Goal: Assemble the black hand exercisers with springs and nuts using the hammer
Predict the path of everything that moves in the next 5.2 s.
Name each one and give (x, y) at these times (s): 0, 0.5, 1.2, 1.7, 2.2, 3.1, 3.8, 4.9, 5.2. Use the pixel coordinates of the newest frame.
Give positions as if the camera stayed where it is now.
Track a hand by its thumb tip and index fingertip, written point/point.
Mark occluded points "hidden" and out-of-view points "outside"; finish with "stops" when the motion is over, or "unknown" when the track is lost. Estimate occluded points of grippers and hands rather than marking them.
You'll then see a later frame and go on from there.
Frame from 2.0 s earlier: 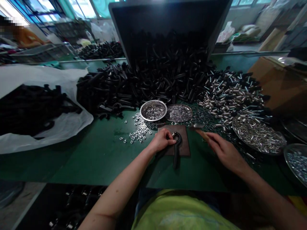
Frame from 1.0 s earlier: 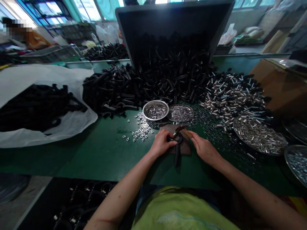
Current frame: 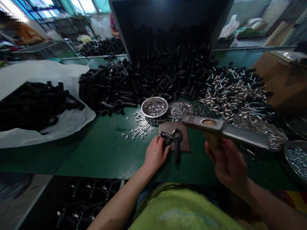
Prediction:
wooden-handled hammer: (213, 141) (183, 140) (205, 141) (219, 149) stops
black hand exerciser: (174, 142) (174, 143) (116, 138) (104, 142) stops
black handle with adjusting screw: hidden hidden hidden hidden hidden (141, 138) (163, 148) (178, 151) (174, 140)
metal coil spring: hidden hidden hidden hidden hidden (183, 134) (178, 146) (183, 140) (179, 134)
left hand: (168, 145)/(166, 141) (167, 147)/(167, 145) (115, 139)/(112, 142) (160, 100)/(162, 99) (168, 92)/(171, 92) (138, 141)/(143, 137) (176, 148)/(175, 145) (190, 156)/(184, 153) (180, 140)/(179, 143)
right hand: (205, 147)/(197, 133) (190, 145)/(181, 134) (208, 149)/(205, 140) (220, 134)/(214, 129) (219, 118)/(216, 117) (185, 136)/(184, 133) (179, 143)/(179, 141) (185, 131)/(183, 130) (192, 123)/(193, 124)

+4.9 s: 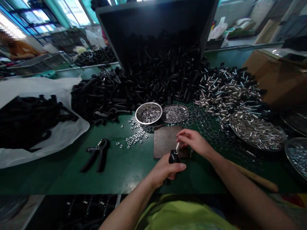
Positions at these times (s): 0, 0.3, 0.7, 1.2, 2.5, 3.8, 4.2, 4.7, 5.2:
black handle with adjusting screw: (173, 159) (168, 148) (173, 152) (171, 151) (160, 153) (168, 147) (168, 147) (168, 149) (167, 150)
metal coil spring: (178, 146) (173, 141) (174, 142) (176, 142) (155, 138) (172, 139) (171, 139) hidden hidden
left hand: (185, 164)/(179, 162) (174, 148)/(174, 150) (171, 138)/(177, 151) (174, 145)/(176, 154) (159, 143)/(160, 145) (174, 157)/(167, 142) (175, 156)/(167, 142) (174, 156)/(167, 143) (172, 154)/(166, 145)
right hand: (179, 137)/(178, 136) (188, 127)/(188, 128) (175, 141)/(173, 142) (188, 108)/(186, 108) (164, 149)/(161, 142) (148, 112)/(147, 113) (147, 112)/(146, 111) (170, 140)/(166, 139) (167, 146)/(163, 144)

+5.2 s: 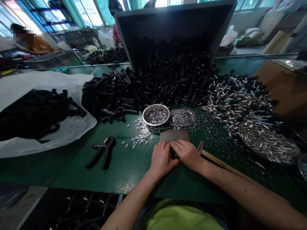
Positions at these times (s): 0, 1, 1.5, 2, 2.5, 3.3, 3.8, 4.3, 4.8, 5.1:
wooden-handled hammer: (218, 162) (218, 162) (218, 162) (218, 162) (205, 154) (207, 143) (205, 142) (219, 155) stops
black handle with adjusting screw: (173, 153) (168, 143) (170, 153) (169, 144) (175, 151) (174, 150) (174, 149) (182, 155) (183, 159) (185, 157)
black hooked handle: hidden hidden hidden hidden hidden hidden hidden hidden (113, 114) (120, 116)
metal coil spring: hidden (177, 137) (171, 136) (175, 137) (180, 142) (179, 142) (178, 142) (184, 136) (185, 140) (184, 139)
left hand: (178, 158)/(172, 149) (170, 141)/(169, 138) (163, 138)/(172, 141) (179, 148)/(174, 139) (180, 159)/(173, 146) (181, 159)/(172, 146) (180, 158)/(171, 146) (169, 145)/(170, 136) (114, 115)/(115, 112) (125, 118)/(125, 113)
right hand: (174, 150)/(170, 147) (183, 120)/(182, 120) (177, 140)/(177, 143) (178, 144)/(176, 143) (203, 155)/(204, 150) (202, 151)/(193, 138) (211, 150)/(208, 140) (184, 146)/(181, 142) (185, 147)/(183, 145) (187, 144)/(182, 143)

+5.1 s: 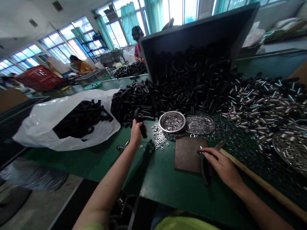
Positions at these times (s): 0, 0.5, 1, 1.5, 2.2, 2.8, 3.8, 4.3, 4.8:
black handle with adjusting screw: (203, 167) (203, 182) (203, 186) (197, 187) (197, 173) (196, 178) (191, 187) (189, 179) (188, 186)
black hooked handle: (140, 123) (186, 164) (187, 166) (182, 165) (184, 168) (181, 168) (181, 165) (178, 163) (179, 166)
metal coil spring: (201, 148) (198, 154) (200, 158) (194, 161) (194, 165) (196, 171) (199, 182) (226, 219) (221, 189)
left hand: (144, 124)/(144, 120) (211, 184)/(199, 169) (213, 187)/(201, 174) (205, 184)/(196, 164) (198, 180)/(183, 151) (197, 182)/(184, 151) (198, 180)/(184, 151) (195, 171)/(180, 149) (197, 181)/(183, 151)
right hand: (205, 154)/(199, 152) (203, 163)/(199, 163) (207, 169)/(201, 169) (202, 176)/(196, 169) (199, 160)/(194, 165) (195, 161)/(190, 173) (197, 166)/(198, 168) (215, 168)/(209, 166) (219, 192)/(213, 189)

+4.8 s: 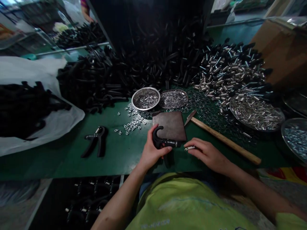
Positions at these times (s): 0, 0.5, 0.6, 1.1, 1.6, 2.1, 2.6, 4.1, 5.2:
wooden-handled hammer: (212, 132) (212, 132) (212, 132) (212, 132) (212, 132) (212, 132) (212, 132) (212, 132) (205, 130)
black handle with adjusting screw: (166, 153) (175, 155) (175, 155) (175, 148) (176, 155) (174, 144) stops
black hooked handle: (156, 140) (164, 146) (165, 146) (164, 141) (165, 141) (161, 140) (161, 140) (164, 135) (161, 134)
metal coil spring: (190, 148) (179, 141) (178, 142) (176, 130) (173, 135) (169, 127) stops
left hand: (171, 147)/(157, 125) (176, 161)/(172, 129) (176, 161)/(173, 129) (178, 147)/(164, 125) (177, 150)/(168, 126) (141, 101)/(144, 100) (144, 101)/(146, 100) (167, 132)/(167, 132) (162, 140)/(161, 131)
right hand: (188, 150)/(184, 150) (178, 151)/(175, 145) (177, 149)/(173, 145) (170, 134)/(170, 139) (169, 135)/(170, 137) (153, 98)/(153, 100) unknown

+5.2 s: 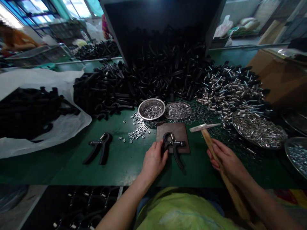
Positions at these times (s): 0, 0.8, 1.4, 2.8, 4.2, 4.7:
wooden-handled hammer: (210, 144) (186, 145) (209, 142) (204, 140) stops
black handle with adjusting screw: (177, 155) (175, 155) (159, 126) (166, 142) (162, 151) (164, 151)
black hooked handle: (165, 144) (165, 143) (153, 127) (179, 145) stops
metal coil spring: (172, 137) (173, 139) hidden (175, 131) (176, 131) hidden
left hand: (166, 151)/(165, 142) (164, 151)/(164, 149) (155, 132)/(152, 120) (176, 110)/(176, 112) (178, 137)/(175, 136) (178, 135)/(174, 135)
right hand: (209, 144)/(204, 140) (189, 153)/(182, 141) (212, 149)/(209, 139) (181, 110)/(180, 112) (178, 126)/(179, 126) (176, 127)/(177, 127)

